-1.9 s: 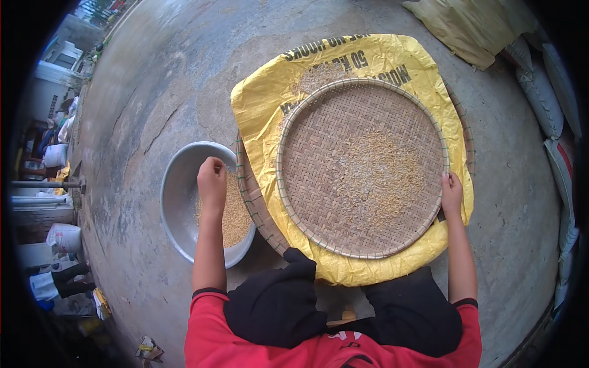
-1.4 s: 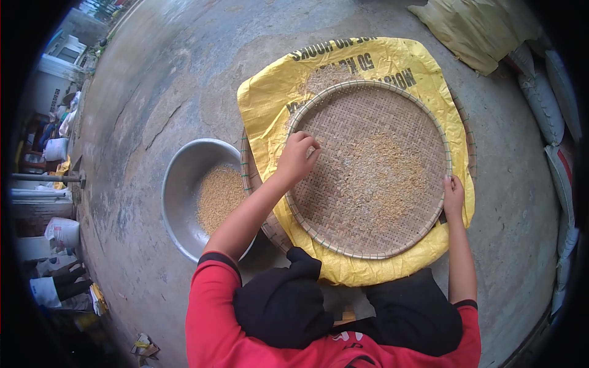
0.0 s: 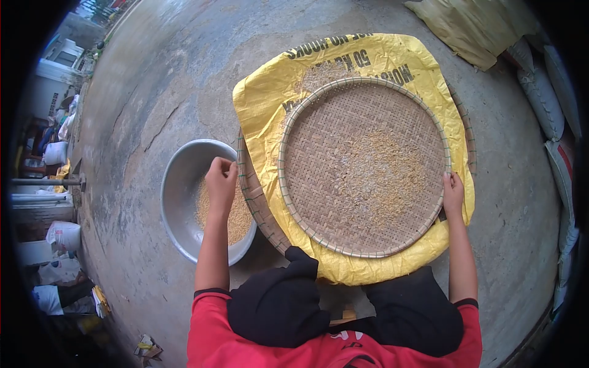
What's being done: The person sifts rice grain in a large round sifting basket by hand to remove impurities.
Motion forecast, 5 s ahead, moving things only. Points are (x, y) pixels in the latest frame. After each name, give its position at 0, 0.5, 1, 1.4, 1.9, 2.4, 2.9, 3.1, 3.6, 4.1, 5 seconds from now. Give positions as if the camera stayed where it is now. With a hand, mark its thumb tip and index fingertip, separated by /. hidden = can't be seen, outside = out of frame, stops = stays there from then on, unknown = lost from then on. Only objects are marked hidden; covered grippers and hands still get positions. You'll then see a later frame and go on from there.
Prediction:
left hand: (237, 165)/(230, 164) (304, 148)/(298, 139) (313, 146)/(309, 144) (317, 138)/(315, 134) (318, 137)/(315, 132) (250, 154)/(245, 149) (298, 159)/(296, 149) (327, 152)/(326, 144) (333, 151)/(331, 146) (316, 147)/(314, 143) (322, 186)/(320, 177)

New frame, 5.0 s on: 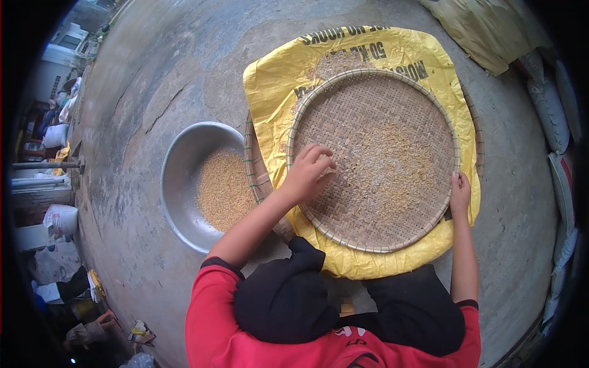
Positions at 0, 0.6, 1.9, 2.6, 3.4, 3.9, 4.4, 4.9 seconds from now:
left hand: (332, 176)/(332, 167) (351, 183)/(350, 177) (343, 177)/(343, 171) (346, 180)/(348, 175) (280, 162)/(277, 146) (351, 177)/(349, 170) (348, 174)/(347, 170) (225, 184)/(217, 178)

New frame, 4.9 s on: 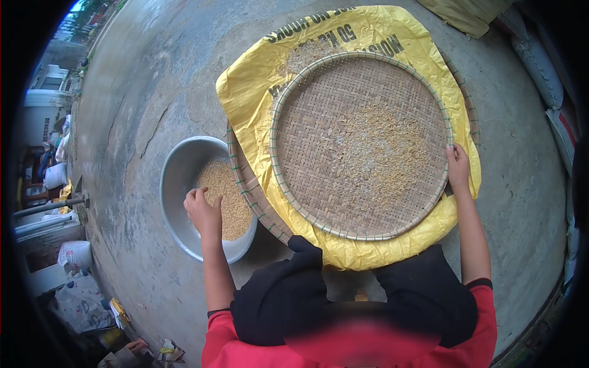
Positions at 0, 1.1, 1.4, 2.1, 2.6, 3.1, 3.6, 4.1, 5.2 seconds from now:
left hand: (216, 195)/(208, 191) (333, 154)/(330, 150) (319, 155)/(316, 151) (214, 183)/(210, 180) (327, 163)/(324, 157) (328, 162)/(326, 157) (216, 192)/(211, 189) (323, 156)/(321, 147) (332, 150)/(329, 147)

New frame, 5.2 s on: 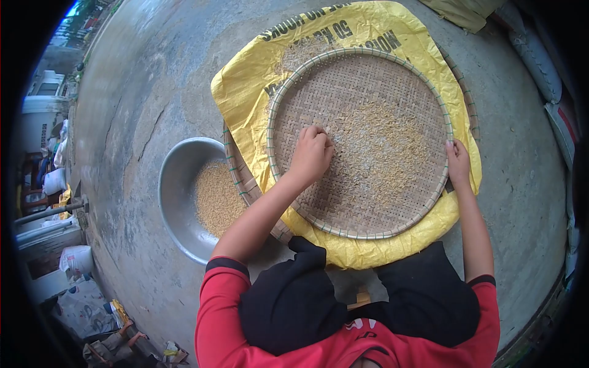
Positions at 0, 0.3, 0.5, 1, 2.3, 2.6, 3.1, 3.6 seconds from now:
left hand: (330, 148)/(327, 145) (334, 150)/(330, 147) (334, 149)/(331, 148) (324, 148)/(321, 144) (335, 153)/(329, 149) (336, 153)/(330, 150) (334, 151)/(330, 147) (223, 195)/(217, 192)

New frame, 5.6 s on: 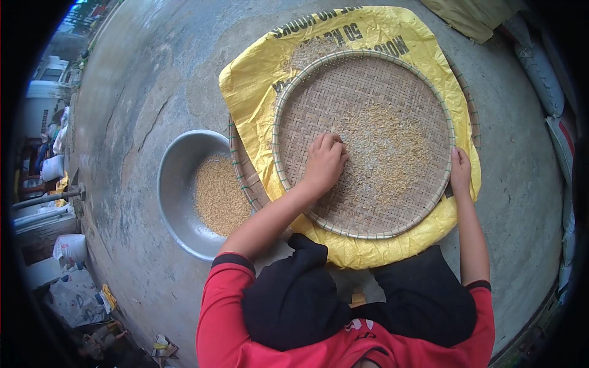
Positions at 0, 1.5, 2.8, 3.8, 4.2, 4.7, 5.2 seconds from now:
left hand: (346, 156)/(342, 151) (333, 149)/(329, 142) (232, 168)/(222, 162) (262, 163)/(255, 161) (254, 163)/(243, 152) (340, 130)/(337, 121) (334, 126)/(330, 123)

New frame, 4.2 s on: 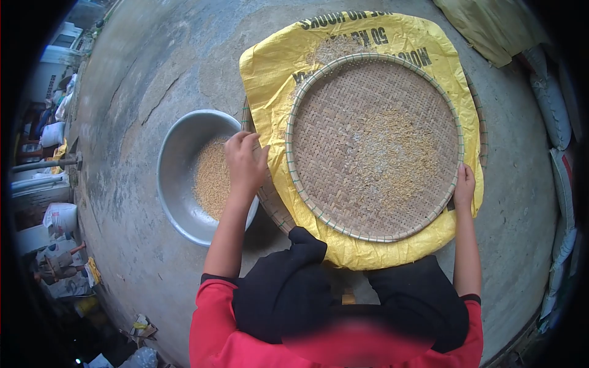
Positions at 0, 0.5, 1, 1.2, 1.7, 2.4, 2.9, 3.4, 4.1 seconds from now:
left hand: (267, 150)/(257, 137) (357, 130)/(355, 120) (351, 125)/(348, 121) (284, 133)/(279, 130) (296, 130)/(293, 118) (352, 120)/(351, 115) (297, 111)/(295, 109) (249, 141)/(242, 131) (357, 125)/(357, 114)

